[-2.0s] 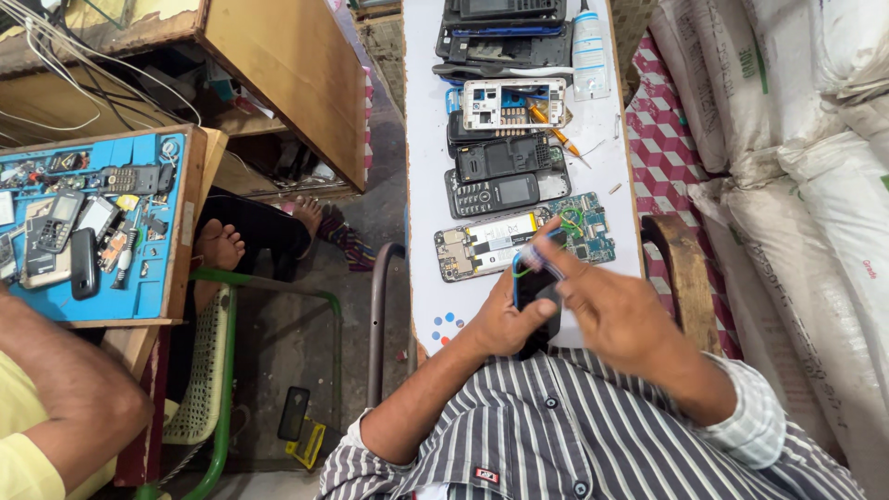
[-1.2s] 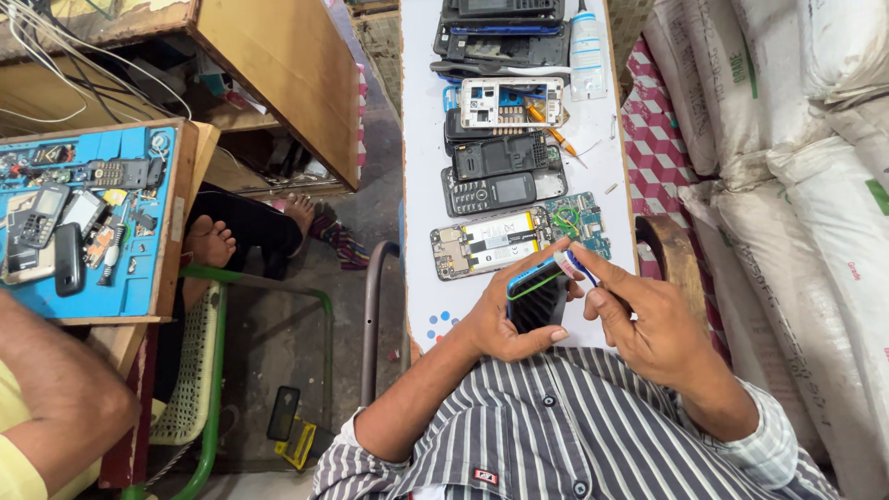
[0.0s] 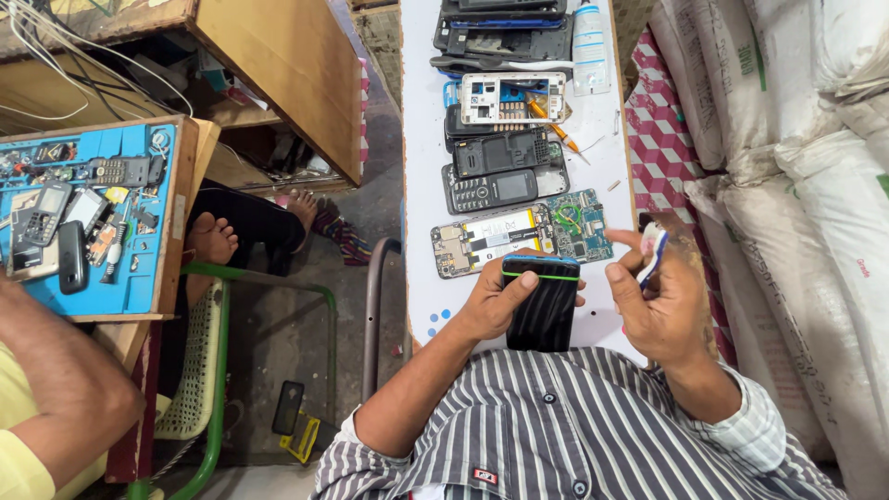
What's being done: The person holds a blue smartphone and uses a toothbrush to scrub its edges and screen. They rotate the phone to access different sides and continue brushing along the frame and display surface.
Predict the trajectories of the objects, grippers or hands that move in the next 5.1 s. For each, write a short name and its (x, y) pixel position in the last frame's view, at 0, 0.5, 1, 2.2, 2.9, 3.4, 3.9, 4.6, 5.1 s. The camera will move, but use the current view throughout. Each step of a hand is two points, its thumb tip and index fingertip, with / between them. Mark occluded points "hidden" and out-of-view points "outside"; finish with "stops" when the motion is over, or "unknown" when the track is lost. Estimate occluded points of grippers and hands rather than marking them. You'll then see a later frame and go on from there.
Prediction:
blue and white toothbrush: (651, 264) (610, 284) (583, 274) (614, 242) (629, 247) (629, 239) (625, 245) (620, 247) (634, 240)
left hand: (531, 274)/(567, 267) (557, 269)/(570, 264) (551, 259)/(569, 265) (559, 244)/(583, 259) (562, 251)/(599, 271) (559, 249)/(595, 278) (562, 253)/(596, 281) stops
right hand: (611, 268)/(612, 238) (564, 299)/(558, 251) (547, 279)/(542, 241) (569, 240)/(575, 224) (570, 253)/(566, 225) (582, 237)/(594, 237) (570, 260)/(577, 232) (568, 255)/(559, 230) (589, 235)/(588, 230)

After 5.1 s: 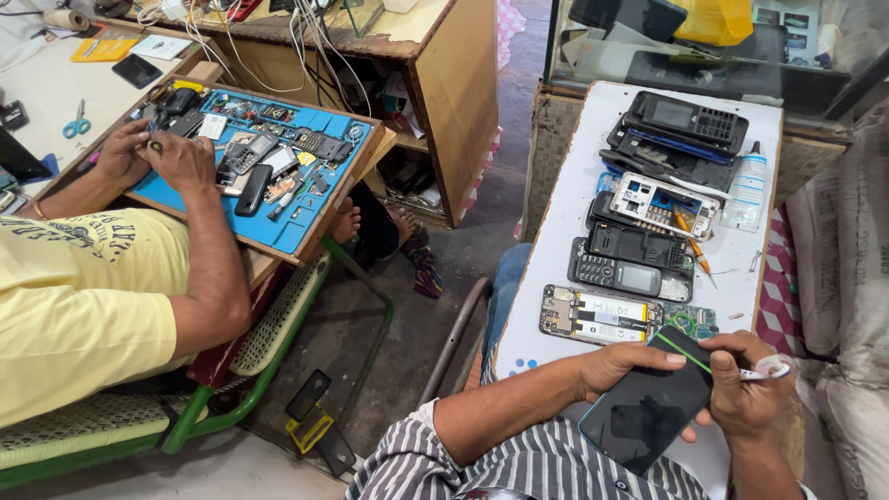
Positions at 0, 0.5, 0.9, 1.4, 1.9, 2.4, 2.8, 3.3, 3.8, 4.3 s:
blue and white toothbrush: (757, 372) (754, 370) (743, 364) (741, 360) (735, 362) (741, 362) (731, 361) (742, 364) (734, 359) (762, 368)
left hand: (675, 358)/(700, 395) (675, 355)/(704, 386) (681, 352)/(698, 389) (679, 352)/(696, 391) (679, 352)/(699, 388) (679, 345)/(698, 388) (681, 345)/(702, 386) (678, 344)/(699, 385) (682, 345)/(701, 385) (664, 317)/(702, 364)
right hand: (713, 349)/(706, 345) (717, 342)/(709, 347) (694, 349)/(685, 329) (695, 349)/(694, 334) (688, 355)/(677, 324) (693, 349)/(696, 332) (685, 359)/(676, 326) (692, 352)/(708, 345) (687, 361)/(678, 326) (724, 340)/(722, 339)

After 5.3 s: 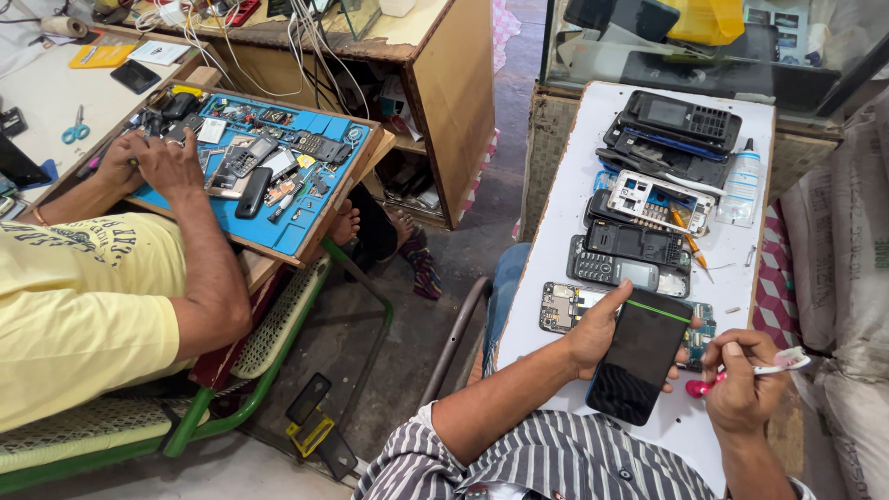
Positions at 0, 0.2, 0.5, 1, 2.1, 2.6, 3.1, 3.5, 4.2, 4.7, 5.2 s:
blue smartphone with green rubber band: (639, 356) (639, 358) (641, 358) (639, 358) (639, 381) (644, 383) (647, 390) stops
blue and white toothbrush: (768, 368) (749, 353) (745, 352) (745, 344) (756, 347) (750, 343) (734, 335) (745, 344) (746, 344) (730, 322) (733, 330)
left hand: (623, 280)/(690, 326) (627, 277)/(690, 329) (628, 278)/(689, 329) (625, 285)/(686, 322) (648, 322)/(698, 368) (656, 327)/(706, 377) (662, 334)/(708, 387) (658, 334)/(703, 386) (661, 335)/(707, 386) stops
right hand: (732, 344)/(720, 344) (716, 339)/(703, 348) (708, 338)/(697, 343) (704, 334)/(697, 336) (713, 341)/(702, 334) (703, 349)/(694, 344) (692, 344)/(691, 345) (699, 353)/(697, 355) (703, 355)/(698, 356) (689, 340)/(685, 342) (687, 345)/(687, 348)

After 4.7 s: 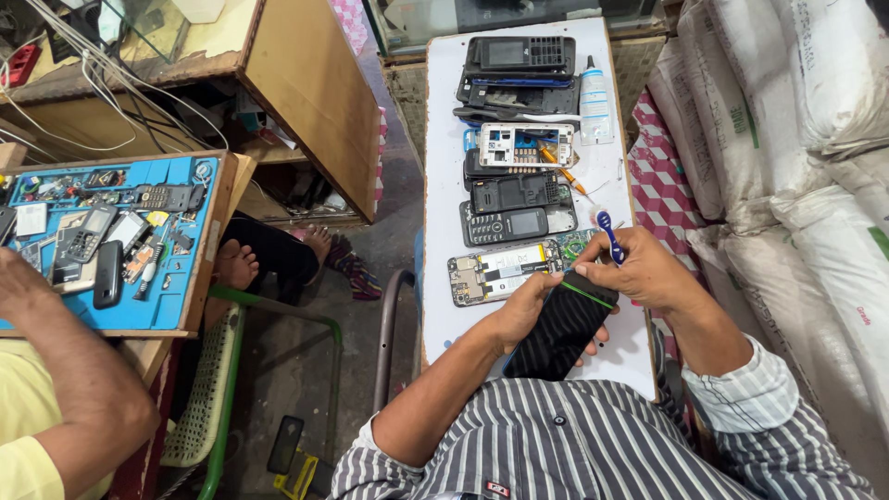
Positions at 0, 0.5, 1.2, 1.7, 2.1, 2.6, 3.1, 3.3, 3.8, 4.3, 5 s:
blue and white toothbrush: (611, 240) (617, 246) (612, 244) (609, 245) (636, 258) (643, 263) (631, 265) (633, 266) (634, 261) (629, 252) (627, 251)
left hand: (560, 277)/(611, 307) (561, 278)/(610, 311) (563, 279)/(612, 309) (563, 279)/(613, 310) (564, 280)/(614, 311) (562, 282)/(610, 313) (548, 279)/(598, 310) (550, 277)/(602, 310) (530, 266)/(596, 292) (539, 268)/(597, 290) (544, 270)/(600, 293)
right hand: (583, 269)/(581, 271) (584, 273)/(586, 276) (584, 273)/(587, 276) (584, 273)/(587, 278) (601, 283)/(603, 287) (607, 288)/(608, 293) (598, 290)/(603, 294) (602, 292)/(604, 294) (595, 274)/(589, 277) (587, 266)/(602, 276) (592, 275)/(598, 279)

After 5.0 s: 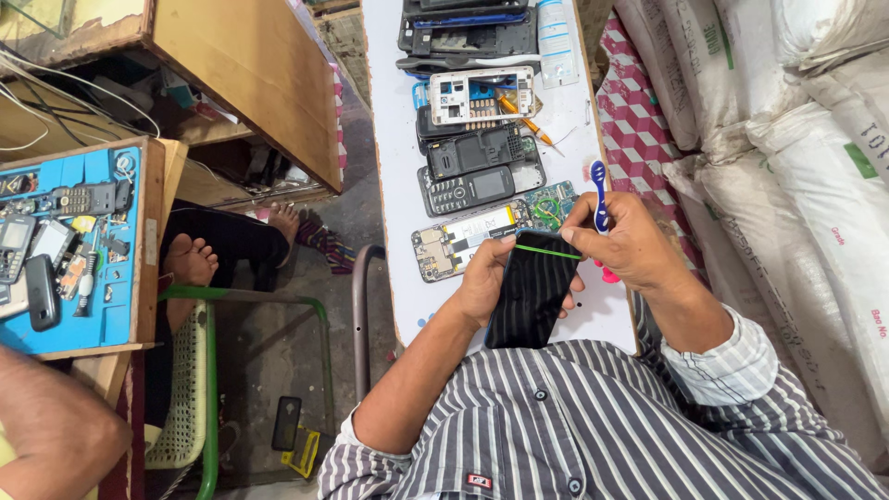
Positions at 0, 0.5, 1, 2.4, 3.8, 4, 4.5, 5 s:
blue and white toothbrush: (600, 203) (602, 200) (605, 208) (594, 202) (620, 218) (617, 216) (596, 203) (617, 209)
left hand: (512, 234)/(574, 251) (514, 233)/(578, 254) (517, 241)/(579, 259) (526, 243)/(587, 263) (527, 245)/(583, 266) (529, 244)/(586, 266) (532, 241)/(591, 267) (527, 244)/(582, 266)
right hand: (565, 233)/(571, 237) (567, 233)/(573, 237) (570, 241)/(569, 239) (552, 235)/(560, 239) (586, 248)/(578, 246) (587, 248)/(580, 249) (564, 237)/(567, 239) (584, 244)/(583, 247)

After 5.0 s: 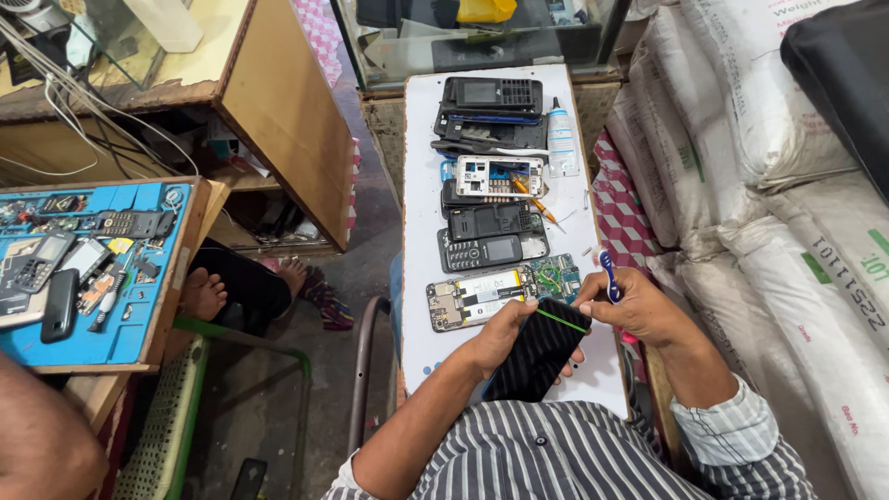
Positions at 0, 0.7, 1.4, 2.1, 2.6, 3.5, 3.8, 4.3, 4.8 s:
blue and white toothbrush: (611, 281) (600, 282) (617, 289) (609, 282) (601, 279) (607, 288) (604, 286) (604, 276) (598, 267)
left hand: (534, 302)/(580, 327) (534, 305)/(582, 332) (532, 306)/(578, 328) (535, 303)/(582, 328) (533, 303)/(580, 329) (531, 305)/(576, 330) (526, 306)/(567, 328) (508, 291)/(567, 309) (506, 290)/(565, 307)
right hand: (582, 309)/(581, 312) (571, 310)/(577, 312) (586, 316)/(587, 320) (578, 308)/(580, 310) (572, 309)/(577, 312) (581, 314)/(584, 316) (578, 315)/(579, 317) (569, 293)/(563, 301) (561, 286)/(560, 294)

